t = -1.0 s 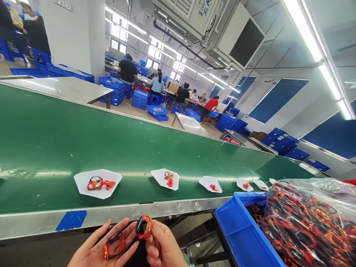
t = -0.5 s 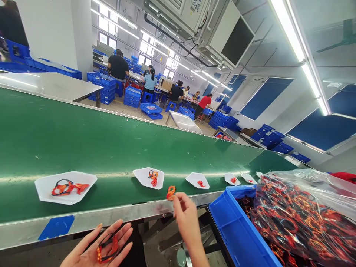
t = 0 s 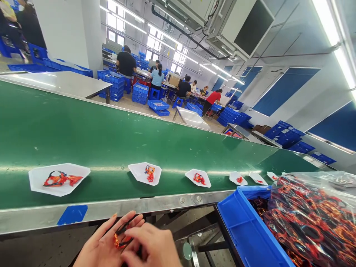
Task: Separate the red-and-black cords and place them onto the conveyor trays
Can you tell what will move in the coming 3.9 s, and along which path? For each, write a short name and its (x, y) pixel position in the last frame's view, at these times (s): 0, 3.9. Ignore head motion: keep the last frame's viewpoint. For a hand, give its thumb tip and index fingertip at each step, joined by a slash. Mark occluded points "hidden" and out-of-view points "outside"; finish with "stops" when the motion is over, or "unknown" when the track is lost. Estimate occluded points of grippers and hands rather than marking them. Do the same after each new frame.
red-and-black cord: (123, 236) (194, 176)
right hand: (141, 237)/(137, 225) (112, 223)/(125, 198)

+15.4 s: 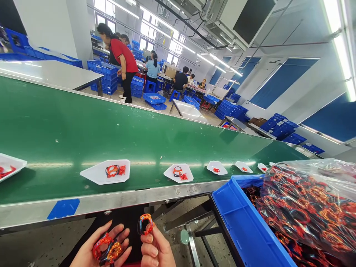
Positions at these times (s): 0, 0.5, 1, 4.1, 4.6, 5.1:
bunch of red-and-black cords: hidden hidden (114, 240) hidden (119, 240) (125, 239)
red-and-black cord: (145, 225) (199, 174) (205, 166) stops
right hand: (156, 227)/(147, 232) (201, 177)/(198, 180) (150, 227)/(148, 218) (191, 180)/(185, 178) (129, 249)/(127, 228) (125, 254)/(124, 236)

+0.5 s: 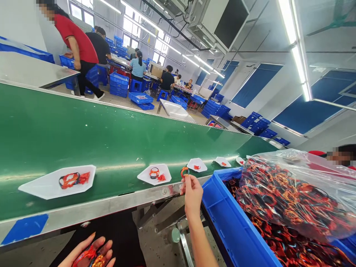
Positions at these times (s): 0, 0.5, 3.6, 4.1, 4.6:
bunch of red-and-black cords: hidden (94, 254) hidden (100, 253) (107, 250)
red-and-black cord: (184, 173) (189, 165) stops
right hand: (186, 175)/(184, 179) (135, 233)/(132, 224) (176, 180)/(171, 178) (112, 260)/(109, 238) (108, 266)/(106, 247)

